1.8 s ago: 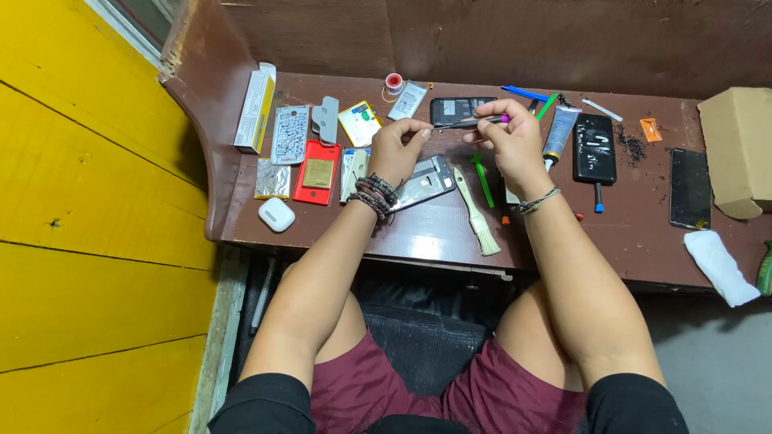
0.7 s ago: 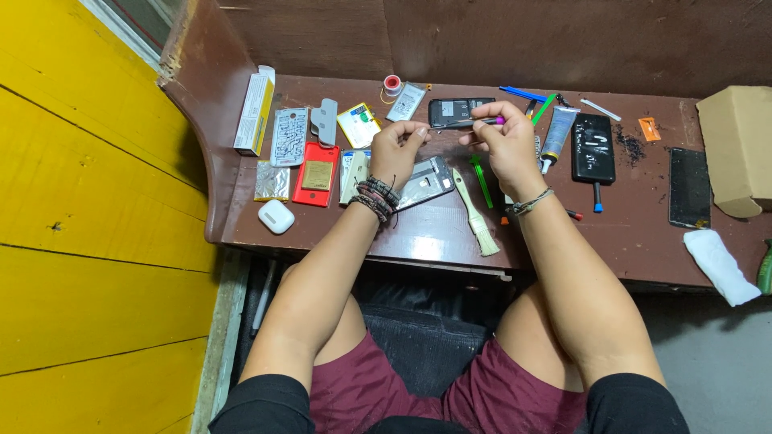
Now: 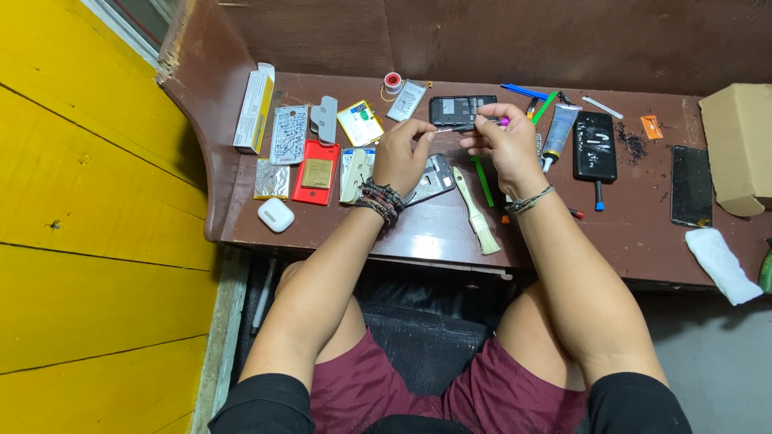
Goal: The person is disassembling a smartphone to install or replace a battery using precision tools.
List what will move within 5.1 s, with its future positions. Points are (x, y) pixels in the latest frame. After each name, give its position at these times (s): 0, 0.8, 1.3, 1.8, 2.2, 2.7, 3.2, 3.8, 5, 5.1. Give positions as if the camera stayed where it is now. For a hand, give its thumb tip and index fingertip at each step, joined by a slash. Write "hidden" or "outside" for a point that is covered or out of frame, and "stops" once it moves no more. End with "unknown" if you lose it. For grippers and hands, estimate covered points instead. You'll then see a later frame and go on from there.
precision screwdriver with magenta cap: (473, 125) (474, 125) (474, 126) (458, 137) (458, 138) (455, 141) (449, 143) stops
left hand: (429, 130)/(434, 130) (433, 135)/(433, 137) (419, 153)/(417, 135) (434, 196)/(423, 158) (433, 195)/(421, 158) (432, 195)/(422, 159) (432, 195)/(420, 161) (435, 195)/(423, 159) (445, 197)/(424, 168) (445, 198)/(423, 169)
right hand: (480, 118)/(481, 109) (480, 118)/(483, 107) (484, 124)/(484, 103) (464, 138)/(458, 118) (462, 138)/(455, 119) (461, 137)/(455, 120) (454, 145)/(443, 130) (451, 137)/(439, 121) (453, 135)/(450, 118) (451, 138)/(447, 118)

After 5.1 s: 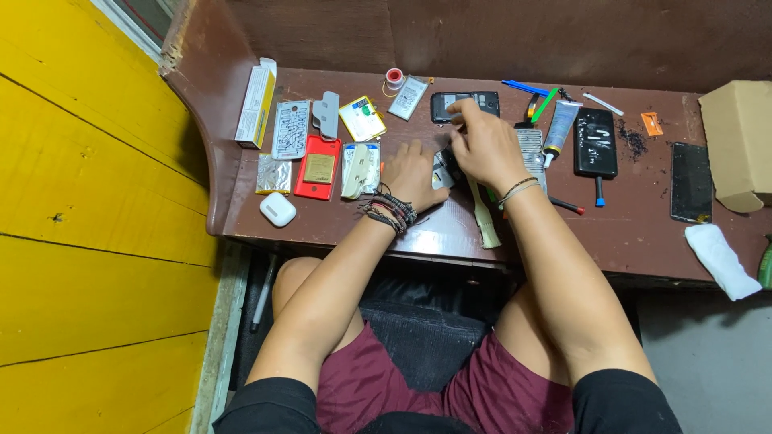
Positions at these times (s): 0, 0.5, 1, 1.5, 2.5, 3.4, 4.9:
precision screwdriver with magenta cap: (452, 139) (452, 139) (447, 140) (446, 141) (446, 142) (442, 143) (489, 102)
left hand: (449, 193)/(427, 164) (447, 192)/(428, 164) (444, 192)/(430, 164) (443, 192)/(428, 168) (444, 199)/(429, 171) (442, 198)/(427, 175) (454, 196)/(437, 151)
right hand: (455, 132)/(452, 112) (456, 132)/(452, 113) (453, 135)/(444, 110) (453, 137)/(441, 116) (455, 142)/(442, 119) (452, 141)/(437, 117) (492, 105)/(495, 92)

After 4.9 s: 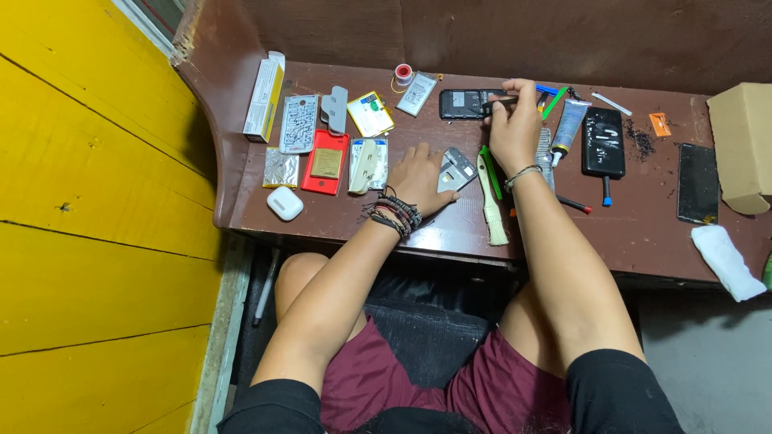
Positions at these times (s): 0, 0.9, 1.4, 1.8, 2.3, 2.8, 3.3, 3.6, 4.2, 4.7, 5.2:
precision screwdriver with magenta cap: (498, 100) (496, 124) (491, 135) (512, 130) (506, 146) (507, 144) (503, 146) (506, 147) stops
left hand: (460, 194)/(444, 148) (449, 152)/(443, 134) (455, 152)/(453, 151) (447, 127)/(439, 159) (451, 140)/(448, 148) (454, 142)/(454, 148) (454, 144)/(455, 150) (463, 149)/(461, 150) (461, 154)/(462, 153) (462, 161)/(460, 164) (467, 174)/(464, 152)
right hand: (501, 104)/(504, 90) (495, 124)/(502, 98) (491, 135)/(496, 108) (513, 130)/(524, 101) (508, 146)/(525, 121) (507, 144)/(524, 119) (503, 146)/(518, 122) (507, 146)/(526, 121) (509, 143)/(530, 121) (506, 143)/(521, 130) (512, 144)/(526, 129)

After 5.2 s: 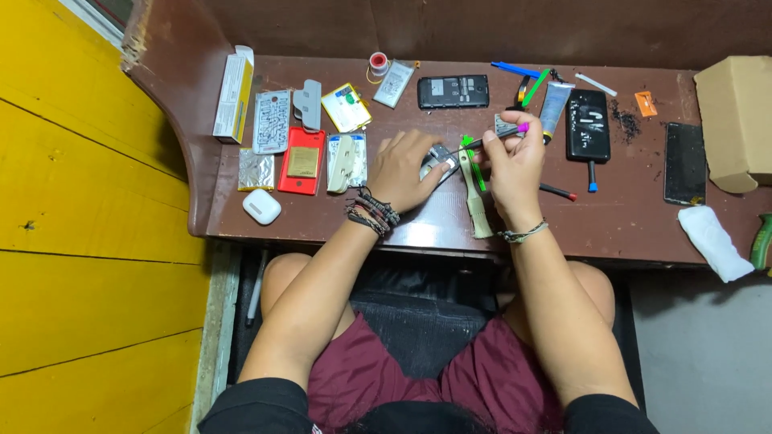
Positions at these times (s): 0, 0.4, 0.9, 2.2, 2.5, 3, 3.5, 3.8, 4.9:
precision screwdriver with magenta cap: (490, 139) (505, 144) (509, 145) (467, 162) (468, 159) (470, 158) (473, 153) (473, 149) (483, 145)
opened smartphone with exposed silver frame: (423, 177) (423, 175) (423, 157) (421, 170) stops
left hand: (445, 167)/(441, 144) (437, 200)/(429, 148) (431, 178)/(422, 125) (426, 173)/(425, 136) (427, 173)/(430, 138) (439, 188)/(429, 137) (441, 180)/(426, 138) (441, 180)/(424, 139) (441, 169)/(438, 154)
right hand: (490, 133)/(505, 116) (507, 143)/(519, 121) (512, 142)/(523, 123) (461, 163)/(464, 154) (463, 161)/(467, 153) (468, 161)/(472, 154) (473, 155)/(475, 145) (478, 146)/(479, 135) (489, 145)/(489, 131)

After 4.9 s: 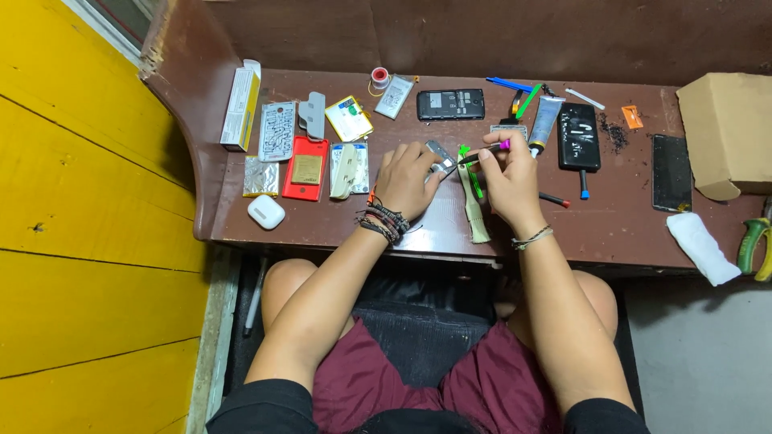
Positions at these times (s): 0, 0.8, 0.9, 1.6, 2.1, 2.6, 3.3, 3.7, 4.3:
left hand: (440, 176)/(438, 162) (442, 169)/(439, 168) (442, 168)/(440, 167) (445, 173)/(440, 173) (448, 182)/(443, 180) (443, 199)/(430, 148) (438, 188)/(428, 147) (439, 190)/(429, 149) (438, 192)/(424, 161)
right hand: (486, 153)/(485, 140) (492, 150)/(495, 137) (493, 149)/(495, 137) (492, 149)/(497, 139) (485, 154)/(491, 141) (502, 152)/(507, 136) (495, 153)/(499, 138) (489, 157)/(491, 143) (464, 158)/(476, 153)

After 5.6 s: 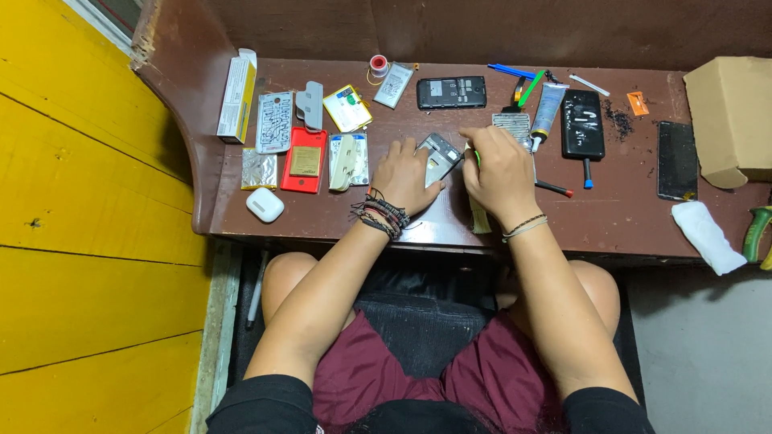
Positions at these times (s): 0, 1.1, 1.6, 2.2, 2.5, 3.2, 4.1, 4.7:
left hand: (438, 187)/(424, 155) (438, 186)/(423, 154) (438, 187)/(424, 152) (549, 258)/(575, 252) (548, 247)/(577, 235) (453, 147)/(464, 144) (436, 174)/(425, 148) (433, 172)/(426, 150)
right hand: (471, 149)/(463, 136) (467, 148)/(468, 136) (469, 144)/(466, 134) (471, 146)/(468, 130) (470, 151)/(466, 133) (470, 154)/(467, 138) (466, 144)/(464, 127) (469, 151)/(459, 121)

